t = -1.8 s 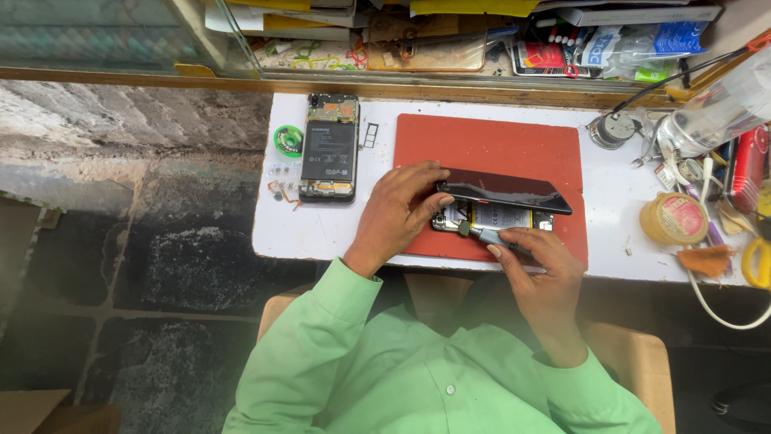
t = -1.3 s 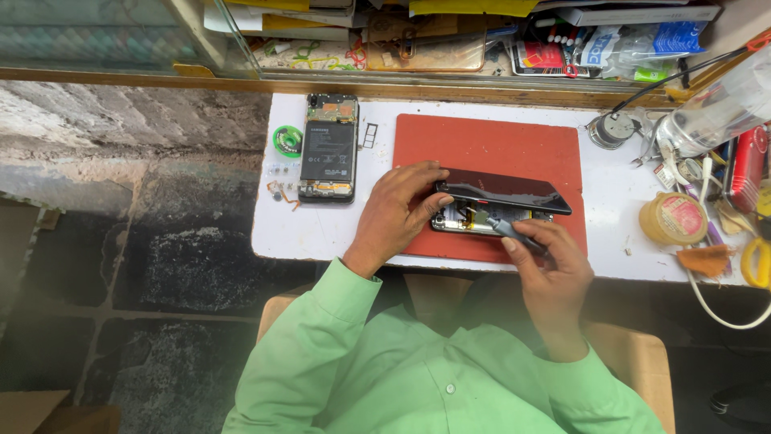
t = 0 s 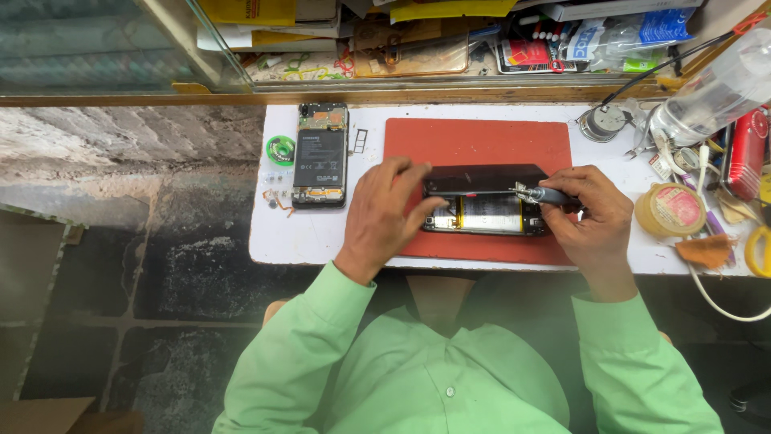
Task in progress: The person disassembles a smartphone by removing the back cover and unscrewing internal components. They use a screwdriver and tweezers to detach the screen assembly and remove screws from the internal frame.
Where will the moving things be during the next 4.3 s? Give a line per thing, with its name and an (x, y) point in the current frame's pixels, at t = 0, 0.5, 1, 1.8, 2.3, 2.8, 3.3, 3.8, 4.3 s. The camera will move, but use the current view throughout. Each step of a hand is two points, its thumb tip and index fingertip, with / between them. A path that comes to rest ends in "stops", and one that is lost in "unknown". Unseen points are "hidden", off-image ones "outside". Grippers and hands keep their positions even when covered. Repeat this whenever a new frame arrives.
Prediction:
dark phone back cover: (484, 181) (485, 198) (489, 183) stops
grey-blue precision screwdriver: (548, 195) (560, 203) (571, 205) stops
left hand: (438, 204)/(426, 175) (442, 243)/(438, 190) (435, 205)/(429, 168) (441, 224)/(442, 227) (442, 230)/(442, 230) (443, 228)/(440, 231) (439, 229)/(445, 221) (440, 227)/(441, 223) (441, 231)/(440, 231)
right hand: (545, 200)/(547, 181) (548, 203)/(562, 200) (540, 199)/(549, 186) stops

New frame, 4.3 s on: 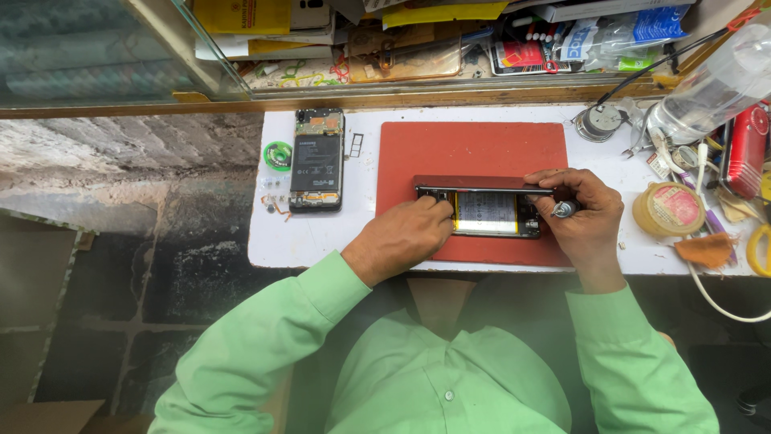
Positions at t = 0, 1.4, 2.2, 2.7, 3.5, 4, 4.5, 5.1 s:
grey-blue precision screwdriver: (564, 209) (562, 211) (571, 206) (537, 235) (585, 178) (579, 182) stops
left hand: (436, 233)/(436, 232) (437, 233)/(441, 226) (420, 185)/(426, 171) (425, 185)/(431, 169) (422, 196)/(430, 178) (416, 194)/(425, 176) stops
right hand: (534, 196)/(545, 183) (534, 198)/(544, 184) (543, 191)/(559, 177) (526, 247)/(527, 232) (574, 183)/(597, 175) outside (634, 219)/(658, 184) (600, 137)/(613, 91)

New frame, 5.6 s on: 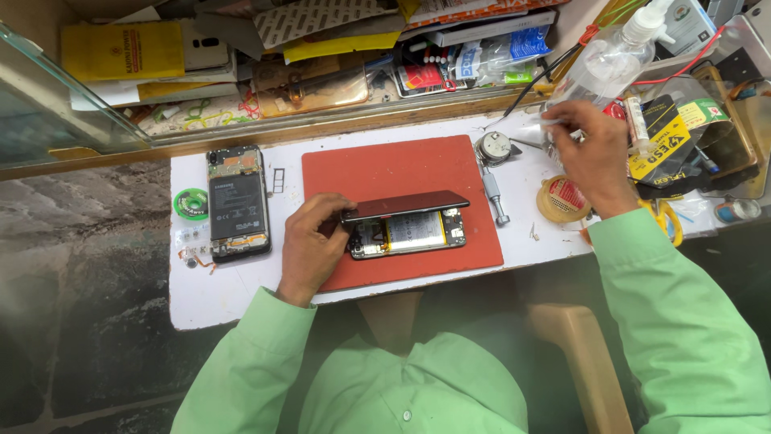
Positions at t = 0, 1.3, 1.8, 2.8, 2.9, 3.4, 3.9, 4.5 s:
long metal tweezers: (530, 143) (523, 106) (552, 282) (477, 261) (471, 260) (460, 255) (458, 251) (461, 240)
right hand: (550, 127)/(550, 116) (527, 114)/(536, 113) (544, 236)/(540, 219) (457, 267)/(434, 253) (447, 262)/(425, 254) (438, 259)/(418, 251) (436, 252)/(417, 246) (449, 265)/(435, 247)

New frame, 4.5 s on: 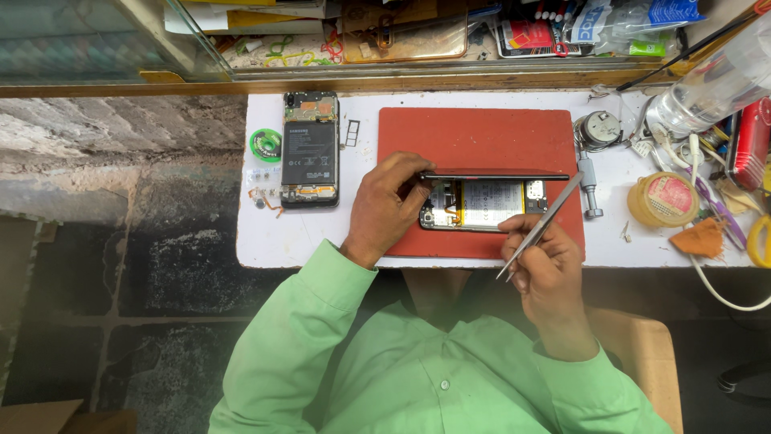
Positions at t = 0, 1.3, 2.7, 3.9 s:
long metal tweezers: (541, 225) (516, 243) (517, 246) (664, 231)
left hand: (430, 184)/(431, 167) (429, 184)/(431, 169) (430, 184)/(431, 167) (425, 168)/(426, 155)
right hand: (520, 250)/(509, 228) (483, 242)/(494, 227) (488, 236)/(478, 227) (628, 230)/(618, 218)

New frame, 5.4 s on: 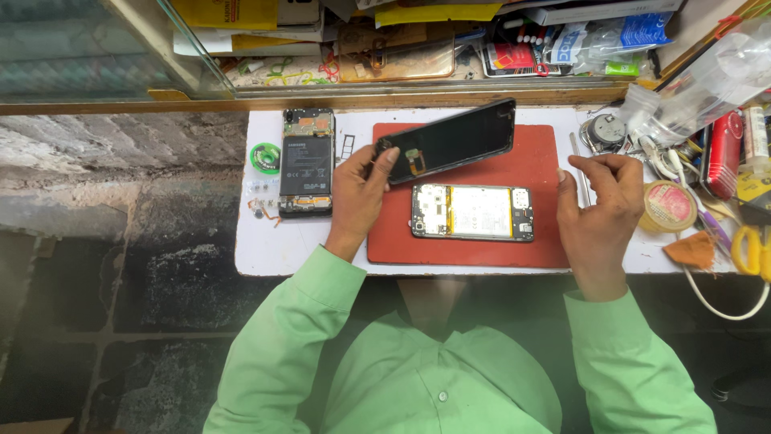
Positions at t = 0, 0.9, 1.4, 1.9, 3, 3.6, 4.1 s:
dark phone back cover: (446, 141) (305, 160) (309, 160) (309, 160) (306, 160) (281, 159) (240, 155)
left hand: (395, 153)/(398, 158) (320, 99)/(316, 94) (304, 100)/(299, 91) (266, 147)/(258, 142) (346, 209)/(276, 181) (296, 198)/(252, 188) (236, 225)/(222, 198)
right hand: (563, 176)/(572, 167) (541, 189)/(547, 176) (538, 191)/(546, 176) (536, 193)/(544, 178) (537, 194)/(544, 179) (393, 185)/(394, 170) (359, 162)/(355, 160)

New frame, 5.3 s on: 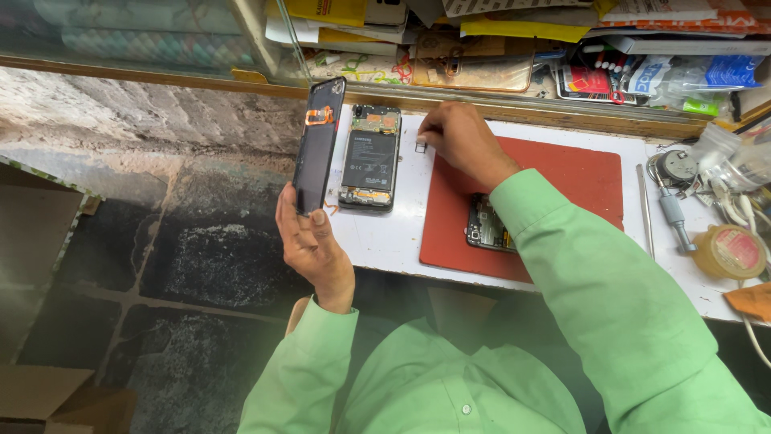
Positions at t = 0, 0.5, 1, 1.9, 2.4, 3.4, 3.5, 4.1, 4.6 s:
dark phone back cover: (318, 147) (365, 156) (374, 159) (382, 158) stops
opened smartphone with white battery: (518, 227) (518, 227) (518, 227) (524, 230) (529, 230) (539, 229) stops
grey-blue precision screwdriver: (673, 213) (673, 213) (673, 213) (673, 213) (673, 213) (673, 206) (673, 206) (717, 202) (572, 269)
left hand: (320, 211)/(293, 188) (381, 201)/(335, 179) (398, 205)/(350, 175) (495, 256)/(490, 189) (497, 258)/(487, 186) (493, 257)/(486, 191) (493, 257)/(486, 191) (492, 258)/(485, 192) (537, 256)/(553, 222)
right hand: (419, 139)/(424, 131) (443, 135)/(442, 129) (435, 146)/(435, 140) (574, 254)/(576, 238) (583, 230)/(585, 218) (657, 208)/(677, 200) (657, 206)/(675, 199) (707, 208)/(722, 185) (591, 282)/(587, 262)

